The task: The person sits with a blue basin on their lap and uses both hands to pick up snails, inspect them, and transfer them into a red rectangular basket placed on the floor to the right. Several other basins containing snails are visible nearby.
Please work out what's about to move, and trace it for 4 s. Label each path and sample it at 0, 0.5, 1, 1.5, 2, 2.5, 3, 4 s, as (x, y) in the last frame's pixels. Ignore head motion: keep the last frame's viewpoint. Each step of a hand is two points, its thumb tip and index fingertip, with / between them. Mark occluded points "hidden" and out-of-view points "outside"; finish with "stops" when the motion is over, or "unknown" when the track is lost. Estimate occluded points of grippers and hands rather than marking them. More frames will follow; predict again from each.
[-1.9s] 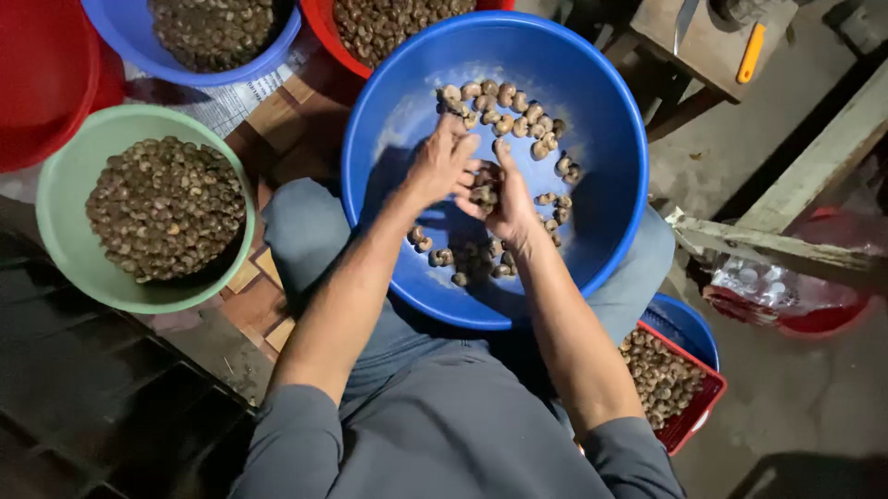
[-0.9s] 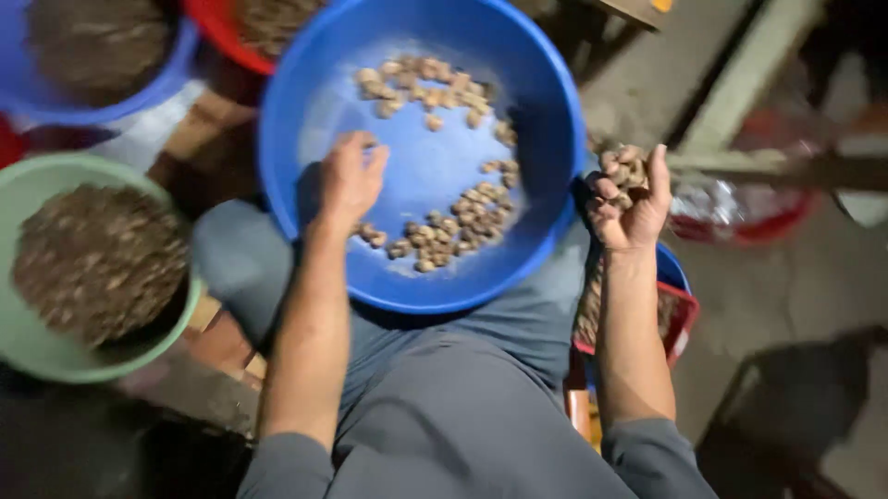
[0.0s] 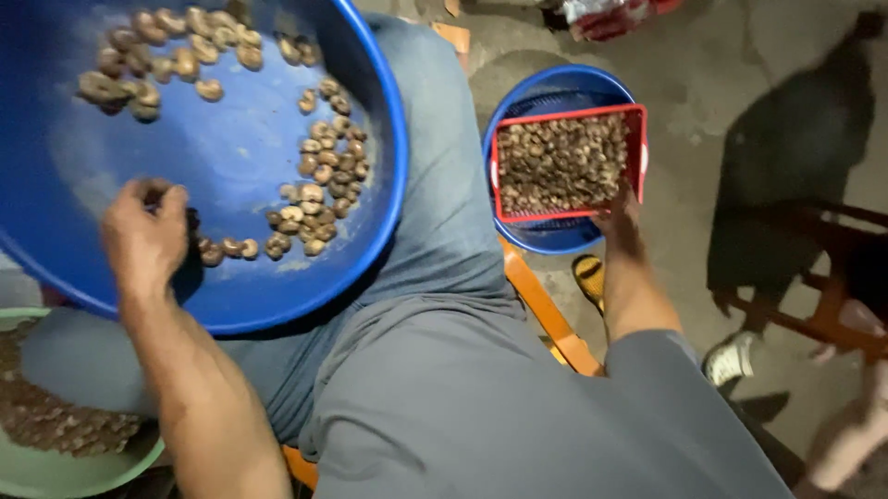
left hand: (176, 194)/(164, 189) (183, 205)/(185, 194) (225, 209)/(227, 194) (210, 215)/(221, 199) (179, 195)/(181, 194) (161, 183)/(158, 177) (188, 183)/(169, 181) (167, 169)/(174, 152)
right hand: (593, 194)/(621, 173) (488, 66)/(492, 43) (276, 244)/(266, 222) (260, 96)/(242, 49) (185, 133)/(132, 67) (185, 172)/(128, 114) (239, 167)/(215, 113) (230, 172)/(217, 152)

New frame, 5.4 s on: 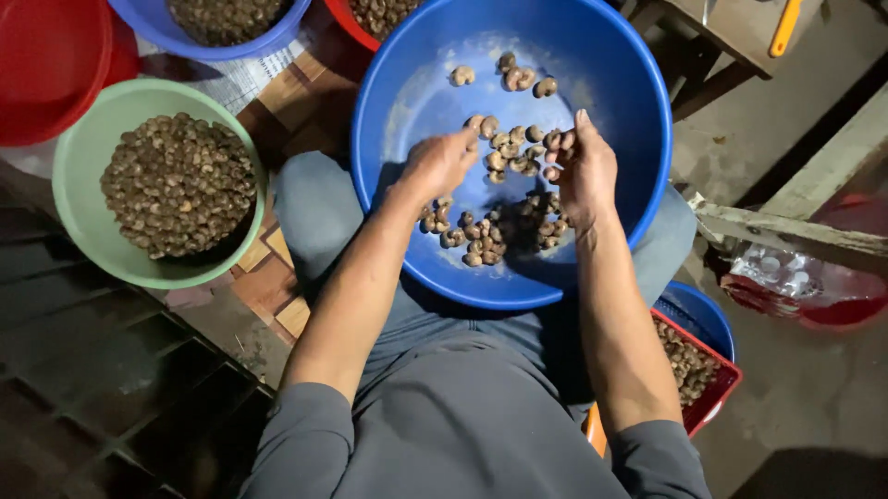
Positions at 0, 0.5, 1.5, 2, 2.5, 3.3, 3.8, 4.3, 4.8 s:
handful of brown snails: (559, 148) (547, 155) (538, 171) (532, 180) (528, 172) (514, 177) (505, 180) (493, 189) (585, 241)
small handful of brown snails: hidden hidden hidden hidden (469, 130) (468, 111) (487, 133) hidden hidden
left hand: (475, 153)/(475, 150) (484, 177)/(488, 169) (481, 134)/(476, 133) (486, 147)/(475, 135) (479, 94)/(489, 103) (470, 112)/(468, 104) (507, 127)/(497, 123) (495, 174)/(491, 162) (455, 176)/(461, 166)
right hand: (583, 110)/(568, 140) (533, 136)/(533, 139) (491, 199)/(504, 178) (539, 148)/(521, 168) (528, 143)/(527, 151) (486, 172)/(498, 162) (526, 133)/(490, 155) (512, 151)/(479, 162) (620, 208)/(572, 208)

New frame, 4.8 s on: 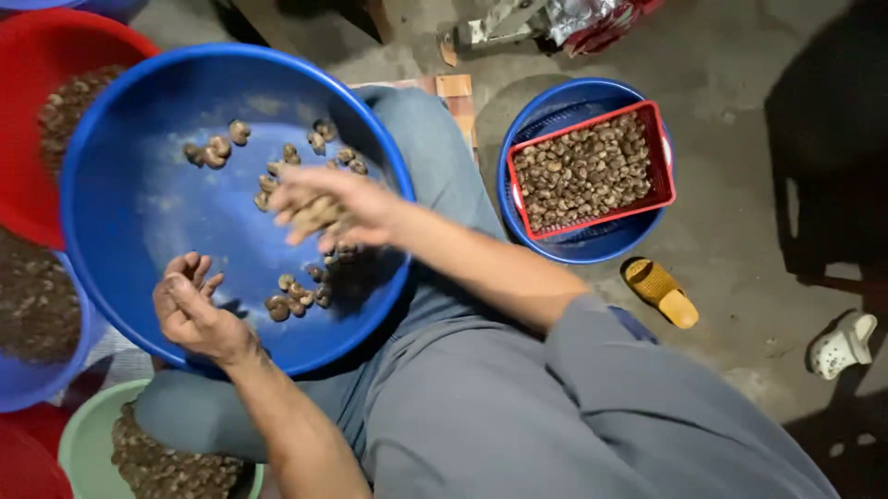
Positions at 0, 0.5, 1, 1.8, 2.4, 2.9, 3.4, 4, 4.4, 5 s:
handful of brown snails: (316, 213) (571, 174) hidden hidden hidden hidden hidden hidden hidden hidden
left hand: (173, 280)/(185, 259) (189, 276)/(193, 266) (186, 271)/(190, 265) (274, 269)/(275, 258) (251, 260)/(251, 254) (231, 234)/(231, 220) (244, 211)/(250, 204) (228, 219)/(243, 209) (270, 230)/(281, 204) (270, 216)/(261, 197)
right hand: (297, 168)/(279, 202) (583, 148)/(566, 150) (607, 176)/(613, 183) (257, 150)/(212, 123) (201, 196)/(167, 151) (281, 193)/(262, 170) (284, 204)/(269, 184) (251, 184)/(265, 168) (216, 143)/(232, 149) (227, 158)/(227, 160)

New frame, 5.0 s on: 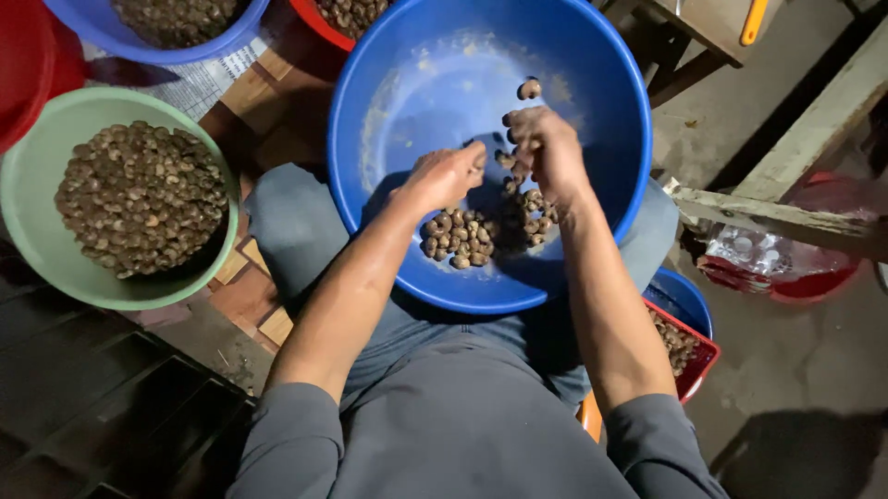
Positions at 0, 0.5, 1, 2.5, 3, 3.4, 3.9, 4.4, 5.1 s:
handful of brown snails: hidden hidden (539, 144) (598, 153) (553, 168) (557, 176) (577, 194) (512, 226) (641, 317)
left hand: (472, 182)/(479, 164) (502, 144)/(498, 135) (480, 119)/(483, 130) (517, 152)/(518, 144) (511, 136)/(505, 131) (494, 135)/(490, 147) (495, 138)/(496, 142) (557, 209)/(552, 205) (450, 193)/(447, 188)
right hand: (526, 132)/(522, 134) (525, 119)/(531, 124) (540, 114)/(528, 129) (629, 103)/(606, 133) (540, 163)/(550, 143) (543, 174)/(563, 172) (592, 167)/(567, 166) (503, 173)/(476, 178) (663, 300)/(651, 300)

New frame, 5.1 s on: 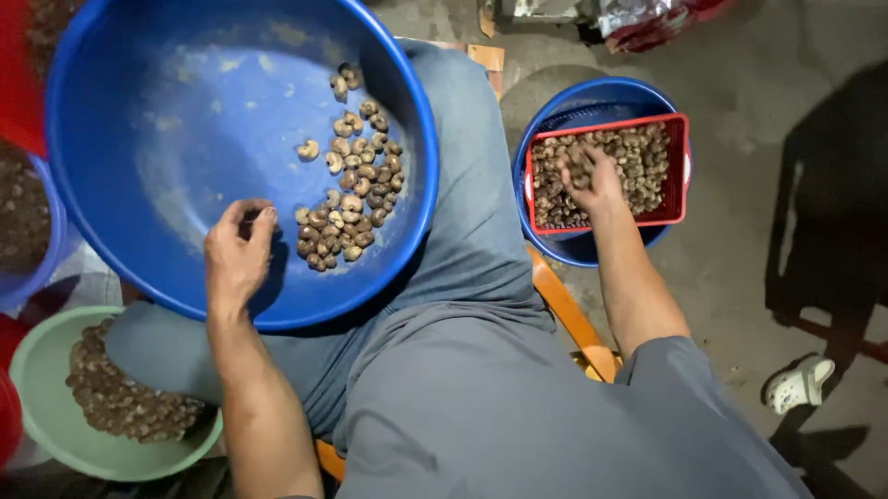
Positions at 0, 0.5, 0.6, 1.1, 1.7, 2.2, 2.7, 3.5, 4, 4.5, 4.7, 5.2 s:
handful of brown snails: hidden hidden hidden hidden hidden (334, 100) (357, 102) (336, 95) (323, 90) (318, 96) (316, 99) (310, 105)
left hand: (269, 217)/(268, 212) (271, 215)/(269, 210) (279, 213)/(278, 206) (289, 167)/(292, 160) (311, 160)/(316, 154) (262, 127)/(285, 136) (325, 110)/(313, 101) (273, 127)/(286, 133) (334, 138)/(326, 128) (320, 141)/(314, 145) (271, 140)/(272, 122) (340, 166)/(332, 156)
right hand: (586, 138)/(576, 147) (616, 175)/(619, 181) (609, 166)/(610, 167) (404, 83)/(390, 69) (344, 101)/(340, 81) (320, 59)/(320, 73) (336, 68)/(345, 91) (351, 133)/(357, 115) (301, 47)/(311, 64) (385, 101)/(390, 92) (381, 104)/(383, 96) (277, 52)/(293, 89)

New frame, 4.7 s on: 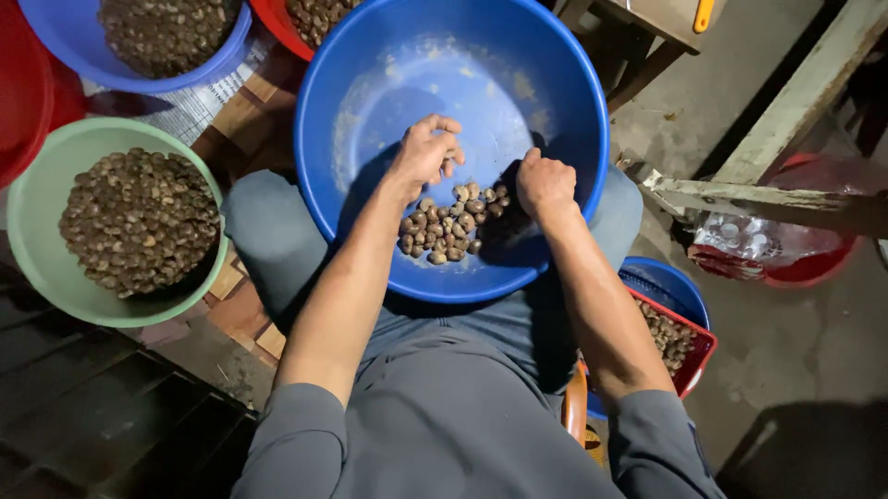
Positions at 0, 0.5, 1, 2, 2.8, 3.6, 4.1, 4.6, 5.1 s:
handful of brown snails: (534, 150) (528, 151) (491, 191) (449, 208) (682, 334) hidden hidden hidden hidden
left hand: (450, 145)/(457, 133) (463, 192)/(460, 180) (439, 167)/(436, 165) (451, 159)/(458, 147) (434, 182)/(428, 171) (435, 186)/(432, 171) (437, 155)/(446, 158) (397, 113)/(395, 119) (384, 118)/(385, 124)
right hand: (532, 170)/(535, 165) (541, 105)/(522, 132) (491, 200)/(488, 175) (451, 199)/(447, 177) (713, 317)/(697, 326) (670, 250)/(676, 238) (494, 195)/(500, 174) (478, 271)/(488, 246) (465, 293)/(444, 275)

